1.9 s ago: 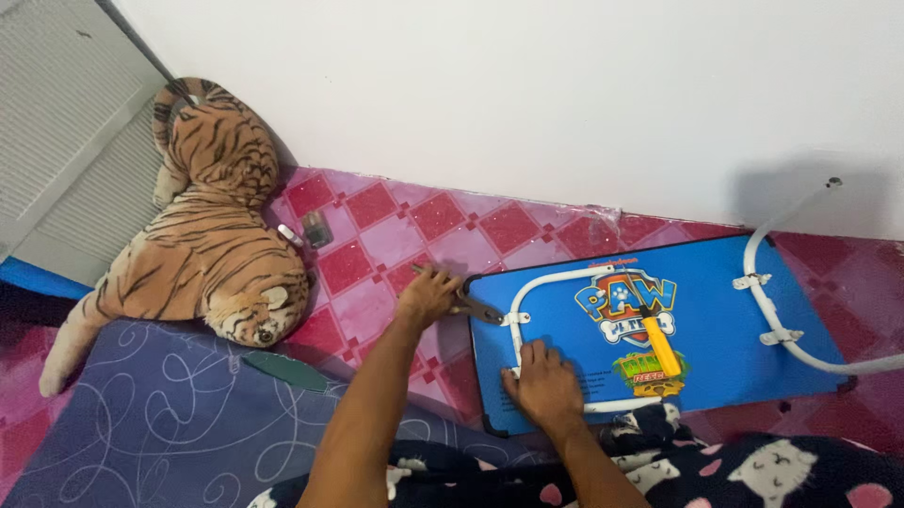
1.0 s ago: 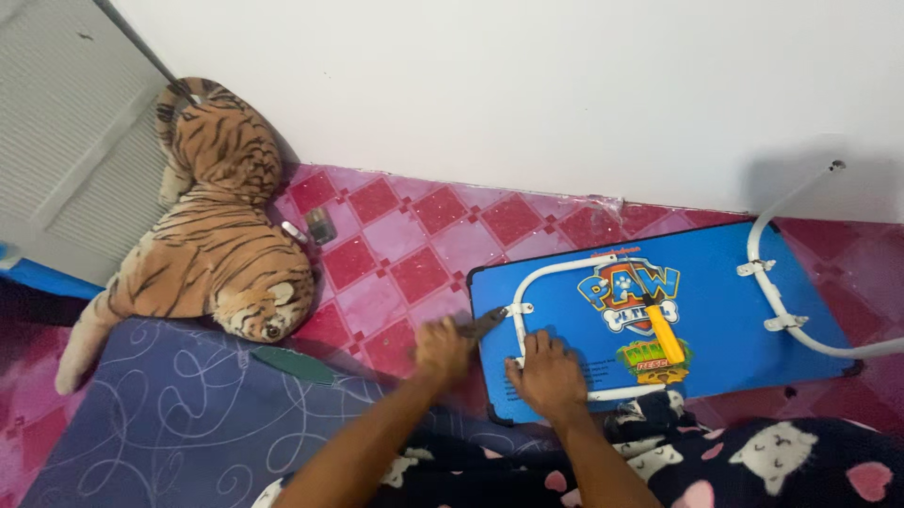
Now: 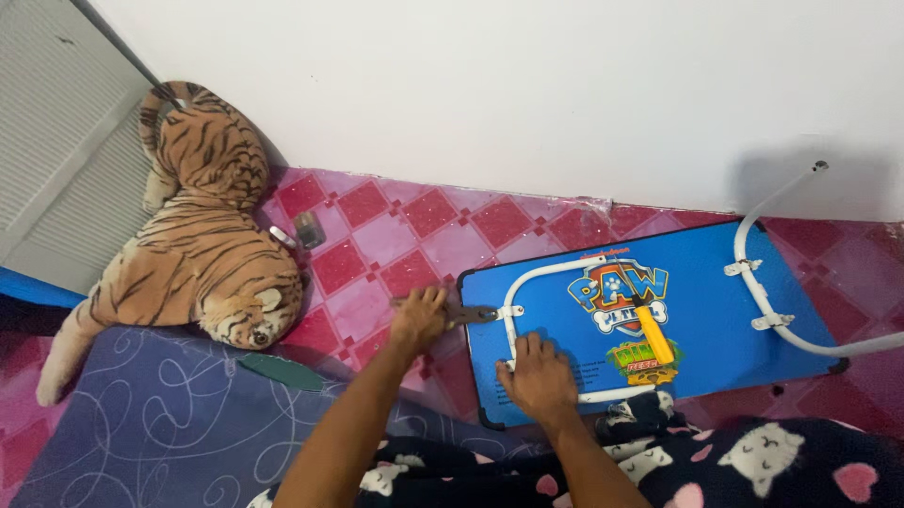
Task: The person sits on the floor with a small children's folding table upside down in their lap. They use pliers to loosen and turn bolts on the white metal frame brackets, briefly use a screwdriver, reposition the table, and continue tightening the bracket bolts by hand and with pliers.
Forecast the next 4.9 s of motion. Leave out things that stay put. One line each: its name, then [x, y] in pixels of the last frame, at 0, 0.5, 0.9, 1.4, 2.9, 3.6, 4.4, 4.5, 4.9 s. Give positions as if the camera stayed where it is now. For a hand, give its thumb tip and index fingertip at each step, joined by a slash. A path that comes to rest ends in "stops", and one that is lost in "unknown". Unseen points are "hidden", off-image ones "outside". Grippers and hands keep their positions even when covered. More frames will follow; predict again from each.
rusty metal pliers: [462, 315] [466, 290] [463, 311] [484, 346] [460, 307] [479, 346] [459, 305] [460, 303] [460, 294]
left hand: [436, 323]/[434, 313] [448, 283]/[449, 273] [447, 316]/[439, 299] [506, 375]/[484, 376] [436, 310]/[434, 301] [502, 372]/[481, 357] [442, 315]/[436, 297] [446, 313]/[439, 294] [444, 307]/[444, 286]
right hand: [498, 366]/[522, 348] [498, 364]/[520, 348] [497, 366]/[521, 348] [526, 386]/[523, 351] [497, 365]/[521, 348] [501, 370]/[518, 348] [498, 364]/[521, 348] stops

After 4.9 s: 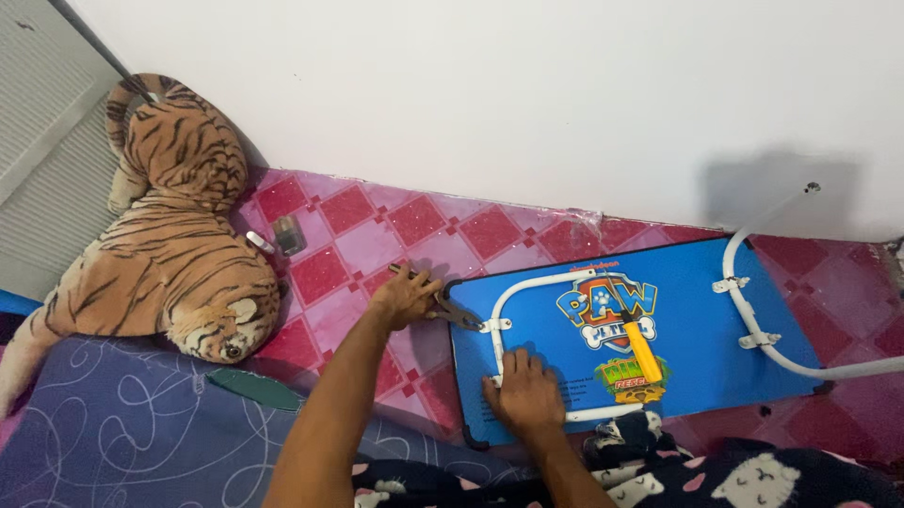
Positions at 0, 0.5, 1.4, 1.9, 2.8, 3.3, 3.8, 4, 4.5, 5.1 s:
rusty metal pliers: [448, 306] [451, 305] [464, 357] [448, 325] [472, 357] [458, 350] [448, 322] [447, 310] [449, 326] [467, 362]
left hand: [431, 320]/[430, 298] [431, 305]/[437, 292] [474, 396]/[456, 371] [434, 338]/[424, 325] [495, 397]/[475, 384] [460, 394]/[454, 370] [430, 332]/[424, 315] [432, 318]/[433, 298] [426, 348]/[420, 334] [486, 386]/[466, 378]

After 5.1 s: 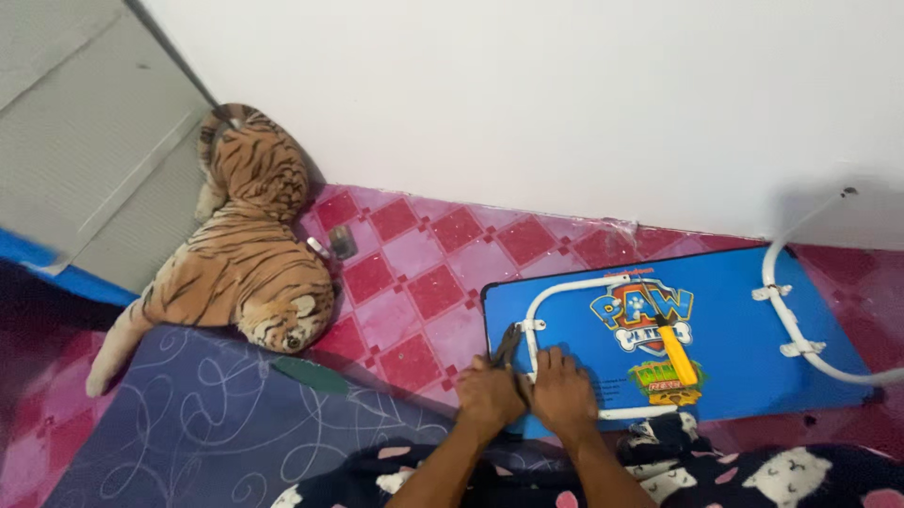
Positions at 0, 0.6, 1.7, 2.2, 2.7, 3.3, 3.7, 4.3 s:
rusty metal pliers: [503, 357] [485, 323] [508, 354] [487, 339] [487, 314] [509, 349] [503, 351] [483, 322]
left hand: [521, 380]/[501, 373] [472, 334]/[467, 314] [540, 383]/[511, 365] [479, 364]/[476, 347] [472, 322]/[468, 307] [531, 382]/[512, 382] [524, 383]/[503, 363] [464, 336]/[461, 323]
right hand: [522, 377]/[543, 361] [518, 375]/[543, 360] [537, 387]/[543, 361] [518, 375]/[542, 361] [518, 375]/[543, 360] [534, 384]/[539, 361] [529, 377]/[543, 359] [519, 374]/[543, 360]

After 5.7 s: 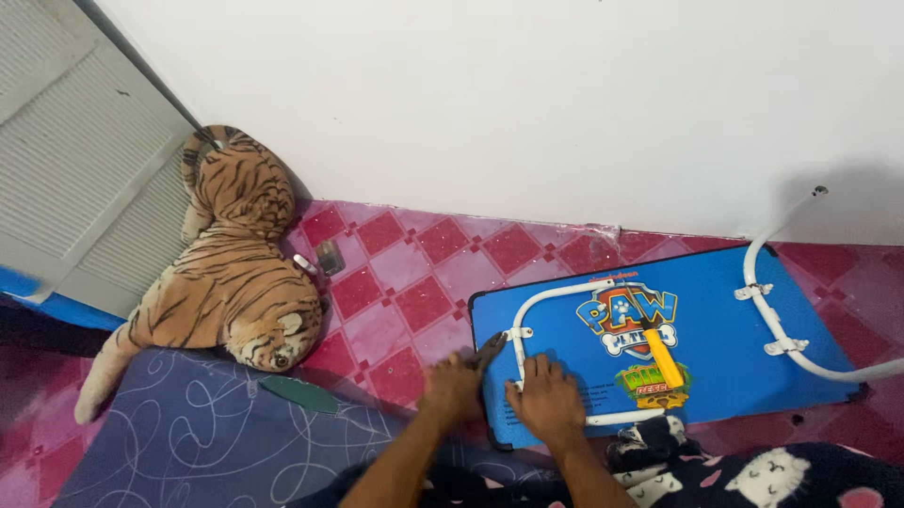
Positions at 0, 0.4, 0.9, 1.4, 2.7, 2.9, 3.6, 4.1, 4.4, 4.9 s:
rusty metal pliers: [482, 358] [477, 336] [478, 325] [472, 318] [480, 352] [472, 338] [479, 339] [494, 360] [483, 357] [486, 356]
left hand: [472, 405]/[478, 367] [457, 351]/[451, 333] [461, 335]/[458, 322] [459, 329]/[458, 306] [464, 394]/[479, 355] [449, 353]/[452, 338] [467, 353]/[454, 343] [513, 393]/[495, 393] [487, 397]/[479, 375] [484, 398]/[472, 368]

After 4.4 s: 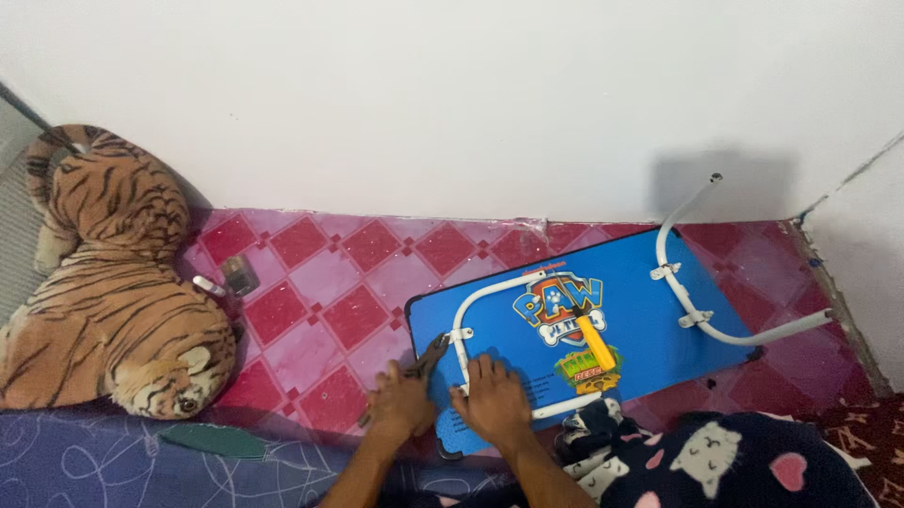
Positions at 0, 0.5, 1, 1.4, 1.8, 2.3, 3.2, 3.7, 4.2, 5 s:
paint bucket with green lid: hidden hidden hidden hidden hidden hidden hidden hidden [206, 307] [242, 287]
left hand: [430, 408]/[420, 385] [427, 409]/[412, 378] [428, 415]/[408, 380] [424, 411]/[394, 374] [425, 411]/[396, 378] [467, 367]/[458, 361] [459, 390]/[485, 369] [462, 387]/[491, 359] [436, 376]/[410, 330] [426, 416]/[386, 386]
right hand: [452, 392]/[474, 372] [454, 390]/[476, 367] [455, 393]/[478, 373] [454, 400]/[478, 369] [454, 402]/[477, 374] [459, 399]/[480, 371] [458, 401]/[480, 373] [458, 401]/[479, 371] [466, 395]/[487, 381] [537, 339]/[547, 318]

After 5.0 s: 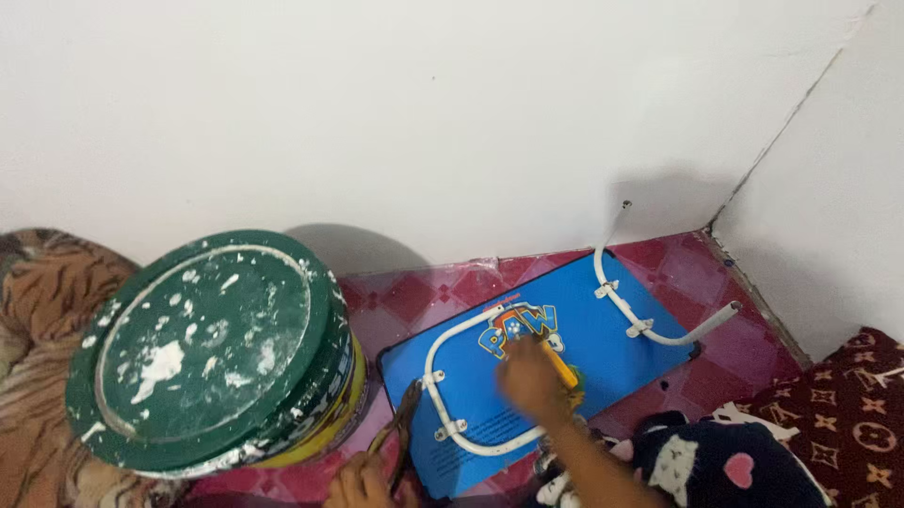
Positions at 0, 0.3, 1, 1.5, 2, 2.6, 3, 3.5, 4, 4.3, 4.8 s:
rusty metal pliers: [400, 423] [399, 425] [407, 425] [412, 418] [421, 409] [381, 437] [302, 477] outside [209, 507] [200, 507] outside
blue Paw Patrol folding table: [537, 361] [539, 360] [543, 360] [565, 356] [591, 347] [580, 324] [493, 327] [438, 335] [447, 317] [457, 315] [479, 337]
left hand: [405, 464]/[362, 440] [433, 468]/[373, 441] [429, 448]/[409, 449] [444, 437]/[429, 433] [451, 425]/[443, 431] [419, 456]/[412, 454] outside/[337, 505] outside outside/[276, 507] outside outside
right hand: [502, 371]/[509, 349] [619, 308]/[629, 309] [630, 327]/[644, 300] [664, 314]/[672, 297] [699, 296]/[708, 279] [698, 235]/[704, 224] [617, 214]/[623, 194] [563, 210]/[571, 184] [548, 194]/[549, 185] [534, 197]/[532, 184] [545, 214]/[540, 184]

